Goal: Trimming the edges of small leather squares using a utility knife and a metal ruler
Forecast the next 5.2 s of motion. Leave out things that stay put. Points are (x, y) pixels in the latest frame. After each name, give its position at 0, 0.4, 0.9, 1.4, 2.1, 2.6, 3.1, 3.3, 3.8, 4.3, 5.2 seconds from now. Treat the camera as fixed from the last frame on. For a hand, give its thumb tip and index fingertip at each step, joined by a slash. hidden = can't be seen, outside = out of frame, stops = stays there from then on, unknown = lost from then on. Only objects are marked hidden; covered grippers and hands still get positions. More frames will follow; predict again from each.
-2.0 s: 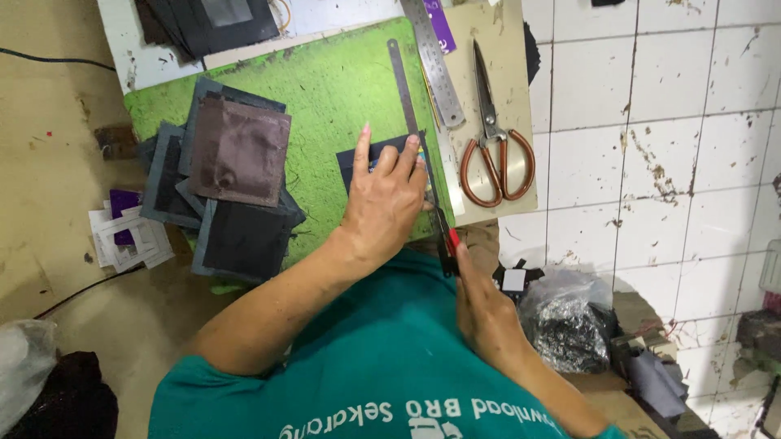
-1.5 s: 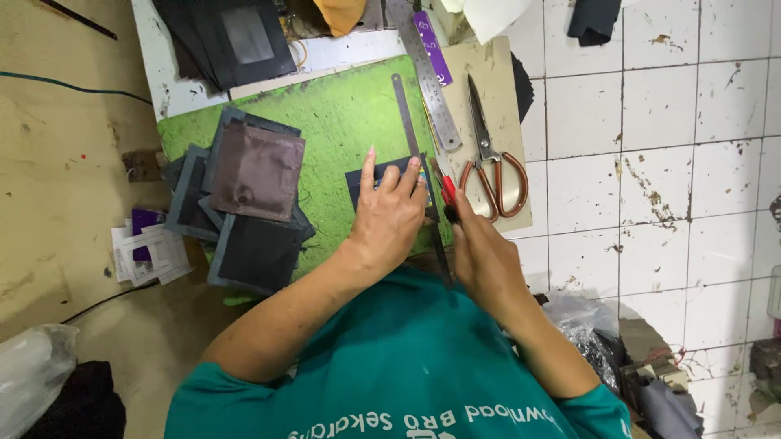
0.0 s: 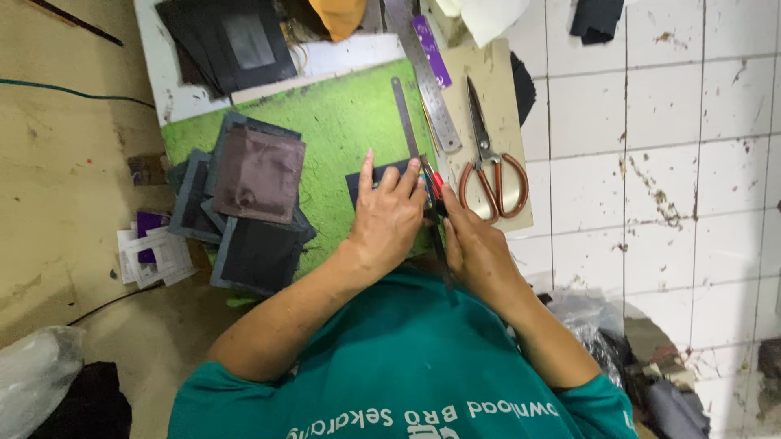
red utility knife: (439, 193) (473, 251) (511, 253) (479, 256) (472, 216) (469, 215) (457, 268) (460, 257) (482, 225) (425, 265) (414, 255)
black leather square with clear window: (383, 194) (392, 199) (388, 204) (336, 202) (369, 217) (366, 215) (351, 208) (349, 211) (350, 220) (349, 223) (345, 216)
narrow dark metal ruler: (423, 191) (423, 200) (482, 188) (429, 177) stops
blue and yellow patterned card: (398, 193) (406, 204) (421, 194) stops
left hand: (424, 217)/(423, 183) (428, 238)/(423, 197) (378, 207)/(356, 178) (298, 178)/(273, 161) (333, 197)/(309, 177) (333, 197)/(307, 182) (313, 196)/(285, 180) (312, 196)/(281, 179) (322, 194)/(295, 168) (355, 212)/(353, 192) (379, 255)/(384, 240)
right hand: (442, 223)/(437, 181) (465, 269)/(472, 231) (484, 264)/(524, 243) (454, 267)/(489, 241) (430, 241)/(441, 236) (429, 242)/(441, 235) (443, 291)/(446, 286) (450, 280)/(453, 275) (459, 244)/(478, 237) (436, 295)/(425, 260) (428, 283)/(409, 249)

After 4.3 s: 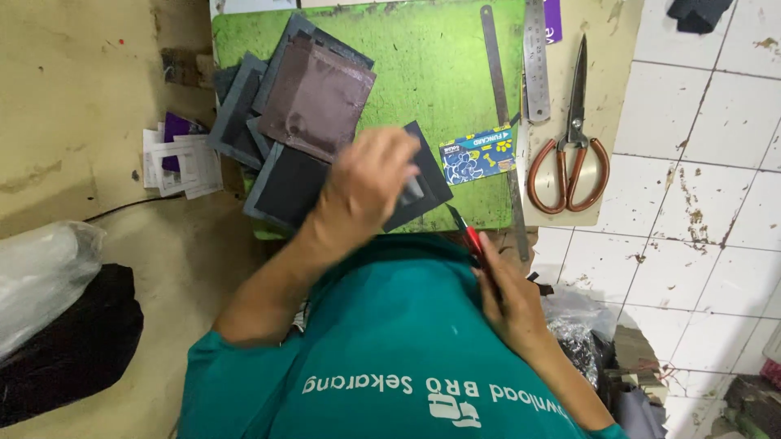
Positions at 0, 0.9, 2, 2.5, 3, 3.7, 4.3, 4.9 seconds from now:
red utility knife: (473, 241) (467, 231) (484, 245) (522, 244) (516, 246) (475, 247) (455, 239) (457, 238)
black leather square with clear window: (405, 178) (400, 169) (396, 189) (449, 174) (436, 170) (434, 158) (426, 155) (424, 150)
left hand: (414, 167)/(419, 144) (428, 220)/(438, 205) (439, 178)/(443, 175) (453, 228)/(450, 229) (449, 222)/(449, 218) (425, 159)/(401, 132) (423, 170)/(383, 125) (422, 171)/(388, 131)
right hand: (476, 275)/(478, 237) (474, 262)/(466, 222) (486, 278)/(485, 228) (509, 266)/(537, 225) (506, 267)/(525, 233) (472, 273)/(477, 242) (463, 265)/(455, 238) (468, 266)/(455, 237)

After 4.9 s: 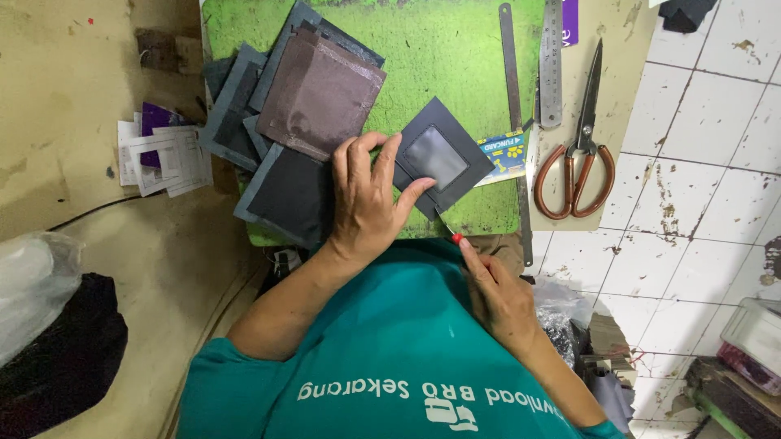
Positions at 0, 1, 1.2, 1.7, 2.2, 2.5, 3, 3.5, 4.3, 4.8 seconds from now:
red utility knife: (461, 244) (474, 250) (479, 256) (473, 219) (468, 231) (468, 231) (468, 231) (462, 212) (460, 145) (460, 145)
black leather square with clear window: (436, 157) (435, 156) (433, 158) (419, 157) (430, 148) (429, 142) (410, 130) (387, 138) (448, 194) (452, 186)
wide silver steel ruler: (552, 34) (552, 34) (552, 34) (552, 34) (555, 5) (578, 18) (605, 101) (589, 151) (641, 198) (563, 218)
left hand: (432, 178)/(399, 136) (432, 177)/(396, 135) (434, 180)/(395, 135) (409, 157)/(385, 148) (398, 149)/(395, 125) (392, 145)/(392, 122) (376, 128)/(372, 107) (359, 135)/(351, 110) (404, 185)/(421, 130) (397, 168)/(394, 135)
right hand: (474, 273)/(463, 246) (494, 279)/(468, 240) (499, 290)/(476, 250) (469, 248)/(483, 215) (549, 98)/(575, 71) (563, 92)/(563, 85) (559, 218)/(553, 210) (499, 239)/(496, 237) (572, 240)/(563, 233) (559, 205)/(581, 221)

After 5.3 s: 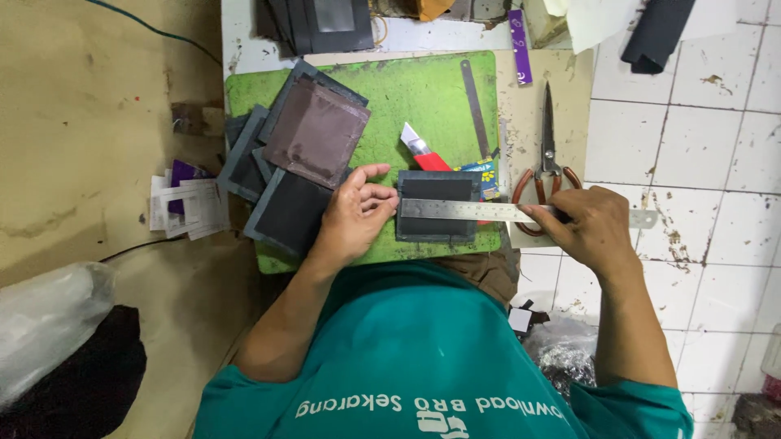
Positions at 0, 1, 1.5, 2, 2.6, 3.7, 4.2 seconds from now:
black leather square with clear window: (438, 206) (438, 206) (438, 206) (373, 201) (373, 204) (419, 218) (419, 219)
wide silver steel ruler: (528, 213) (529, 214) (528, 215) (559, 234) (544, 249) (518, 229) (514, 227)
left hand: (396, 199)/(390, 169) (392, 203)/(384, 167) (397, 204)/(387, 169) (430, 247)/(428, 203) (395, 206)/(345, 148) (400, 157)/(422, 193) (395, 158)/(425, 192)
right hand: (525, 206)/(566, 227) (526, 206)/(556, 218) (527, 207)/(555, 219) (583, 234)/(581, 241) (552, 246)/(556, 249) (517, 221)/(536, 224) (511, 221)/(528, 224)

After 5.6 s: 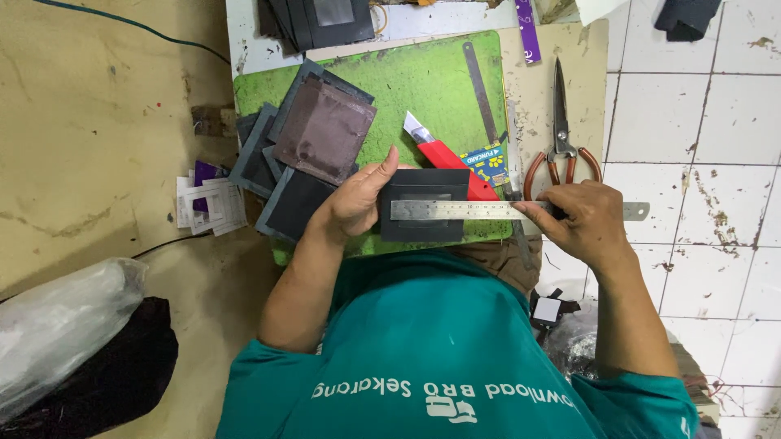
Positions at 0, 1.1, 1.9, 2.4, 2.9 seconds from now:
wide silver steel ruler: (519, 211) (520, 211) (518, 209) (519, 211) (559, 95)
left hand: (397, 144)/(430, 178) (393, 148)/(428, 179) (395, 147)/(432, 176) (400, 151)/(430, 176) (417, 172)/(431, 166)
right hand: (521, 204)/(542, 204) (521, 203)/(541, 206) (521, 202)/(541, 207) (522, 204)/(542, 207) (565, 164)/(577, 129)

